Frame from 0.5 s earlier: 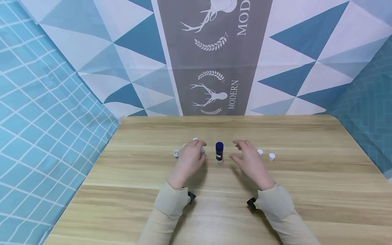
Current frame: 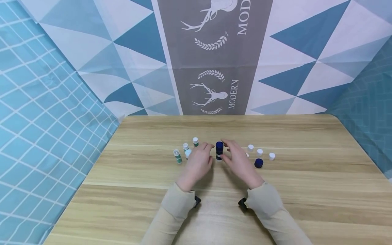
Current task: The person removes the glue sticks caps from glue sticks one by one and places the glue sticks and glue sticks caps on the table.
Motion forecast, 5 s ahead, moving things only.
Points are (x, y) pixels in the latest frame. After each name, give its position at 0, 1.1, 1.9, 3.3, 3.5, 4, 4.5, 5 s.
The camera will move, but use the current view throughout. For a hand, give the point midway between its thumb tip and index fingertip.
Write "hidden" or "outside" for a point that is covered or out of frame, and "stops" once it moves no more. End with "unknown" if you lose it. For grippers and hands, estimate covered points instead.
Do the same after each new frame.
dark blue glue stick cap: (219, 146) (224, 147) (227, 150) (230, 153) (230, 153) (230, 154) (231, 153) (233, 151)
left hand: (209, 152) (217, 153) (219, 156) stops
right hand: (218, 148) (220, 148) (221, 150) (221, 155) (221, 155) (222, 156) (223, 155) (224, 154)

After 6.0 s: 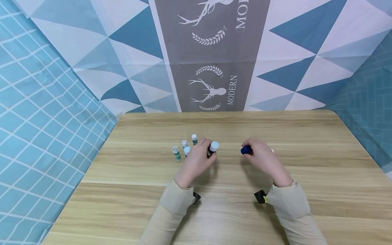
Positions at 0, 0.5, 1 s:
dark blue glue stick cap: (246, 150) (244, 161) (245, 163)
right hand: (241, 151) (240, 162) (241, 163)

